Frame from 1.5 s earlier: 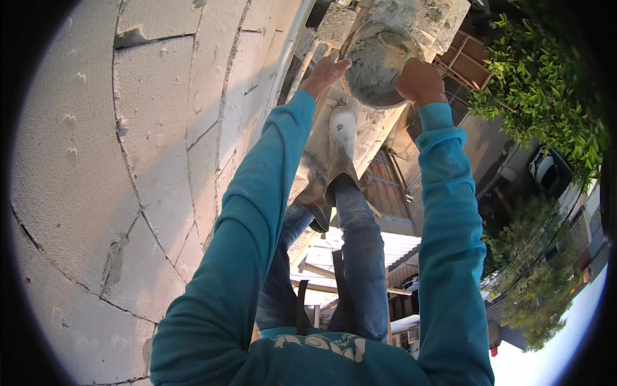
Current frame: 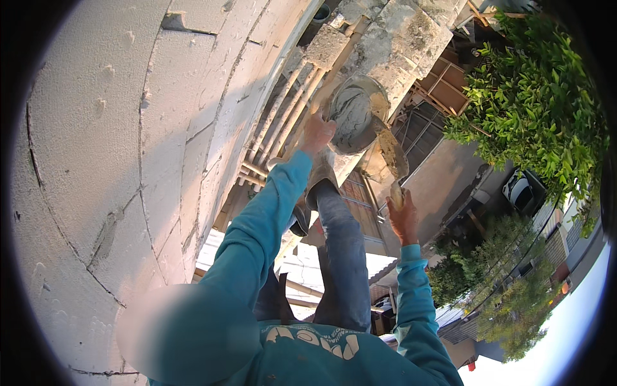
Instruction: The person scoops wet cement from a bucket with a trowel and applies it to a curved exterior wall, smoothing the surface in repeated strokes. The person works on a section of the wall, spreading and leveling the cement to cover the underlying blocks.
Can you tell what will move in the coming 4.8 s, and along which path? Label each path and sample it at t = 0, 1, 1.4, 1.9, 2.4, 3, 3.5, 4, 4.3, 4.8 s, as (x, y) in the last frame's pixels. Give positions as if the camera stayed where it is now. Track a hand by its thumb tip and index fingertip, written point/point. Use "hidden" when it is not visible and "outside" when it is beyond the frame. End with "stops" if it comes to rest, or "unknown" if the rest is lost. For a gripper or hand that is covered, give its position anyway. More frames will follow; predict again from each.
grey cement bucket: (355, 115) outside hidden (170, 352) (183, 323) (195, 318) (199, 324) outside outside outside
wooden-handled trowel: (392, 164) (279, 321) (279, 351) hidden hidden hidden hidden (223, 308) (238, 335) (223, 363)
left hand: (332, 123)/(325, 117) (201, 327)/(195, 300) (187, 337)/(184, 307) (195, 263)/(191, 232) (193, 276)/(186, 261) (210, 290)/(201, 280) (216, 296)/(212, 288) (198, 330)/(197, 316) (196, 344)/(194, 328) (184, 339)/(184, 322)
right hand: (388, 199)/(400, 190) (324, 368)/(329, 332) (335, 385)/(339, 361) outside unknown

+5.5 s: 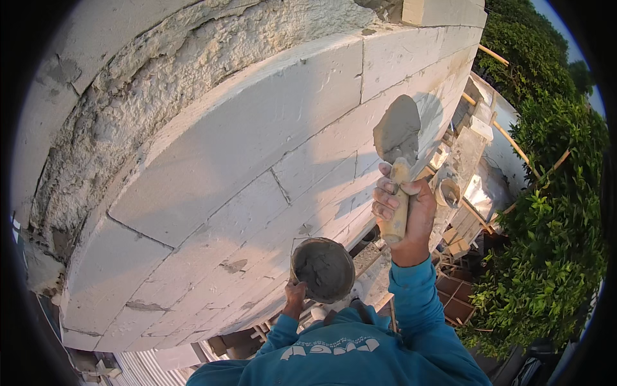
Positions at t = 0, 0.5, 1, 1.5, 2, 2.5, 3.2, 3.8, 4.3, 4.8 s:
grey cement bucket: (323, 270) (289, 299) (276, 317) (274, 314) (277, 306) (278, 303) (294, 290) (305, 273) (301, 269) (299, 270)
wooden-handled trowel: (397, 159) (410, 4) (349, 0) outside outside (400, 12) (327, 226) (321, 285) (320, 282) (322, 244)
left hand: (304, 286)/(300, 280) (279, 318)/(275, 314) (272, 332)/(267, 328) (272, 328)/(268, 323) (271, 328)/(268, 322) (268, 334)/(267, 327) (279, 309)/(276, 303) (291, 292)/(288, 290) (287, 288)/(287, 286) (285, 285)/(281, 279)
right hand: (406, 181)/(387, 168) outside/(383, 2) outside/(332, 0) outside outside outside/(366, 1) (335, 269)/(338, 246) (332, 302)/(333, 295) (340, 309)/(339, 305) (335, 276)/(321, 271)

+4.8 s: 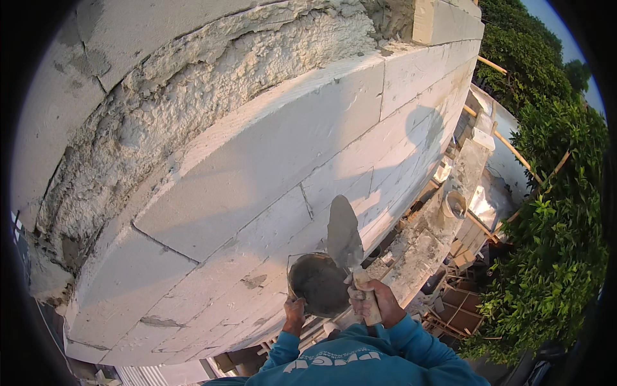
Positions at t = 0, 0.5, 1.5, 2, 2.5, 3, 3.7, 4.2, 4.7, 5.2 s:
grey cement bucket: (318, 285) (294, 309) (280, 326) (284, 321) (285, 322) (300, 314) (323, 289) (321, 284) (318, 286) (296, 302)
wooden-handled trowel: (351, 255) (425, 65) (345, 20) (372, 32) (325, 17) (322, 173) (341, 304) (339, 296) (339, 287) (434, 112)
left hand: (304, 300)/(300, 293) (282, 324)/(277, 318) (276, 358)/(271, 352) (276, 347)/(274, 344) (277, 347)/(274, 344) (287, 330)/(284, 324) (308, 306)/(304, 307) (306, 301)/(304, 298) (307, 299)/(304, 295) (282, 320)/(278, 312)
right hand: (365, 285)/(350, 281) (375, 54)/(403, 64) (303, 14)/(317, 26) (357, 24)/(352, 27) (268, 12)/(318, 21) (315, 233)/(321, 198) (350, 322)/(350, 303) (356, 322)/(356, 318) (354, 313)/(348, 313) (407, 125)/(407, 114)

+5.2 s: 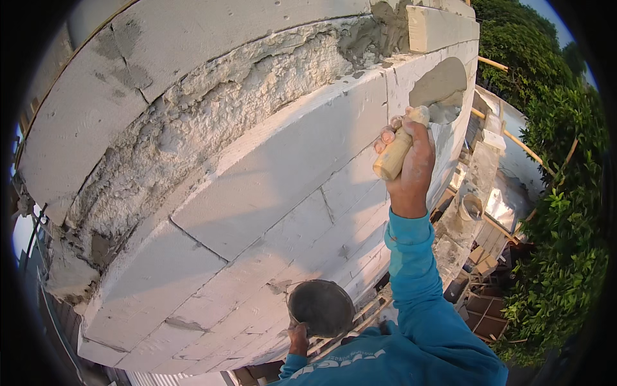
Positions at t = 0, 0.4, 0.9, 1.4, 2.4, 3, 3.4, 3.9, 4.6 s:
grey cement bucket: (320, 308) (297, 331) (292, 351) (296, 344) (305, 339) hidden hidden hidden hidden
wooden-handled trowel: (427, 108) (340, 28) (363, 50) (324, 16) (389, 47) (391, 49) (375, 39) (347, 53) (381, 39)
left hand: (306, 325)/(302, 319) (289, 353)/(286, 351) (287, 364)/(283, 362) (294, 362)/(289, 359) (301, 361)/(295, 358) unknown
right hand: (405, 121)/(405, 114) (295, 40)/(336, 37) (326, 37)/(342, 49) (304, 9)/(305, 15) (378, 40)/(373, 43) (399, 49)/(382, 48) (381, 38)/(362, 40) (356, 52)/(337, 66) (386, 40)/(365, 45)

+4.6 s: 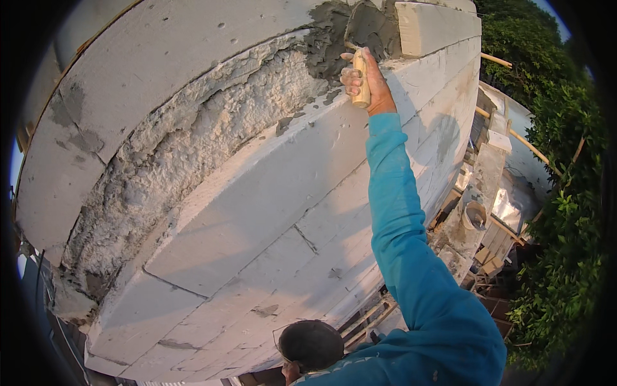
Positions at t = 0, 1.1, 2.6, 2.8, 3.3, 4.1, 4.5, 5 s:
grey cement bucket: hidden (300, 352) (303, 347) (306, 341) (311, 339) (314, 336) (316, 331) (316, 324)
wooden-handled trowel: (361, 48) (251, 74) (225, 121) (222, 159) (300, 112) (391, 213) (346, 317) (352, 309)
right hand: (366, 49)/(342, 56) (240, 75)/(224, 92) (229, 128)/(214, 148) (237, 165)/(221, 187) (304, 125)/(305, 142) (402, 268)/(411, 250) (371, 333)/(372, 317) (379, 315)/(373, 300)

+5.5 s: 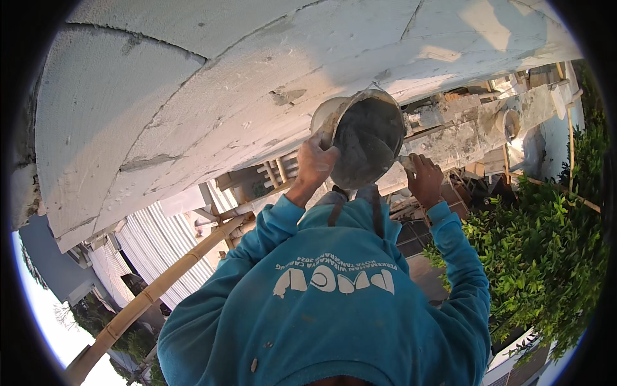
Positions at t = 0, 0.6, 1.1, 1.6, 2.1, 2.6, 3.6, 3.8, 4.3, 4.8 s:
grey cement bucket: (362, 139) (366, 129) (418, 108) (445, 88) (438, 94) (438, 100) (444, 95) (445, 97) (438, 102) (448, 84)
wooden-handled trowel: (384, 154) (387, 149) (449, 122) hidden hidden hidden (494, 105) (464, 123) (456, 117) (540, 31)
left hand: (331, 149)/(330, 141) (335, 145)/(335, 138) (392, 119)/(389, 104) (419, 100)/(416, 93) (417, 108)/(410, 98) (418, 114)/(413, 107) (424, 109)/(418, 99) (426, 112)/(417, 101) (415, 115)/(409, 97) (424, 102)/(418, 85)
right hand: (410, 170)/(413, 156) (395, 186)/(406, 177) (462, 156)/(471, 146) unknown

